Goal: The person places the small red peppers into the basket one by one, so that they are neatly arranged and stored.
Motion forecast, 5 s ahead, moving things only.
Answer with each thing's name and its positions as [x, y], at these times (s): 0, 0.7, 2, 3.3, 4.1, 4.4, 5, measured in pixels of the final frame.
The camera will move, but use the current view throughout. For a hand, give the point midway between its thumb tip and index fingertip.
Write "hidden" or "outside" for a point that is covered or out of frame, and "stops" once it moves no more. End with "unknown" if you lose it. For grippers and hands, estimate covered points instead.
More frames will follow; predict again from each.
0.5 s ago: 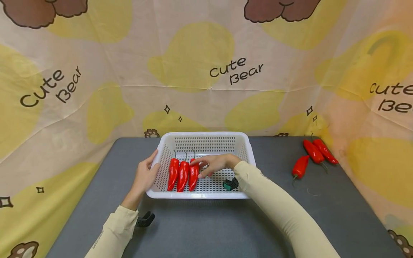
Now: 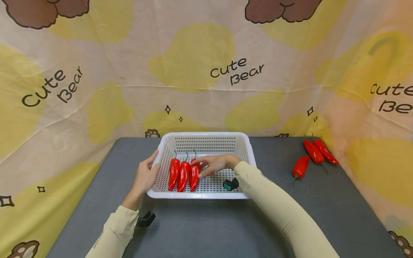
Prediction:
right hand: [192, 172] [192, 170] [205, 141] [269, 143] [295, 151] [298, 157] [297, 167]

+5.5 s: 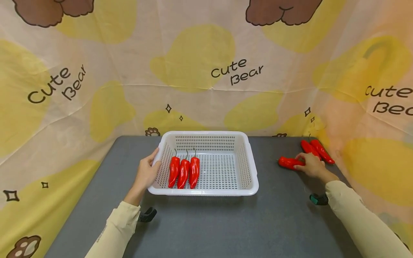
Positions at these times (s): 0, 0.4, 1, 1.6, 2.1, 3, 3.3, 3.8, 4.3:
small red pepper: [291, 163] [293, 163] [293, 165] [290, 161] [285, 155] [272, 148] [267, 145] [258, 139] [244, 133]
right hand: [293, 164] [290, 159] [289, 160] [286, 155] [284, 147] [270, 142] [264, 140] [255, 132] [242, 127]

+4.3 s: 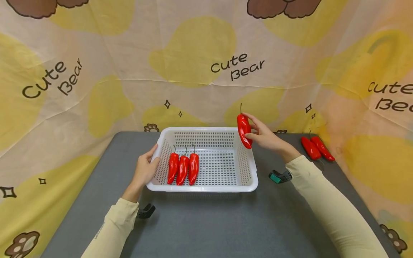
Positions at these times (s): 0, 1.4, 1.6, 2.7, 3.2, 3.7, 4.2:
small red pepper: [244, 130] [210, 132] [209, 133] [202, 150] [203, 161] [204, 166] [203, 168]
right hand: [242, 124] [207, 127] [206, 127] [198, 146] [199, 156] [200, 161] [200, 163]

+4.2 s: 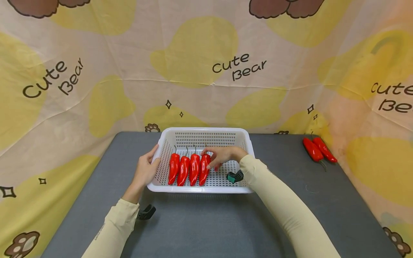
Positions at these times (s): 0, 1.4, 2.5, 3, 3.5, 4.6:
right hand: [201, 163] [202, 164] [225, 139] [255, 129] [291, 134] [314, 154]

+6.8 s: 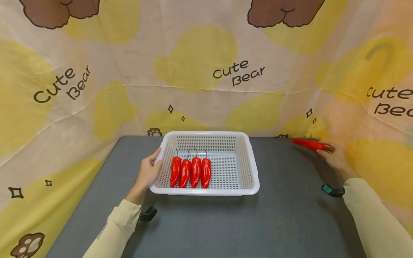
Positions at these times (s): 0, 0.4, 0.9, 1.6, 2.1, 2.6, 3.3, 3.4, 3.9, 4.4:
small red pepper: hidden [308, 141] [308, 143] [310, 150] [302, 149] [297, 145] [276, 147] [273, 147] [256, 153] [239, 157]

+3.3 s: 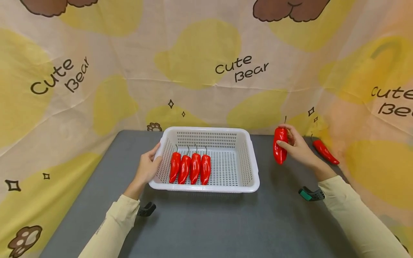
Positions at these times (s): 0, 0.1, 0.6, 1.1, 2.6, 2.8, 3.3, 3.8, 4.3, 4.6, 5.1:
small red pepper: [280, 145] [277, 146] [260, 151] [241, 155] [218, 172] stops
right hand: [275, 134] [272, 136] [256, 142] [239, 145] [211, 167] [211, 168] [212, 171] [212, 173] [215, 173] [213, 172] [212, 171]

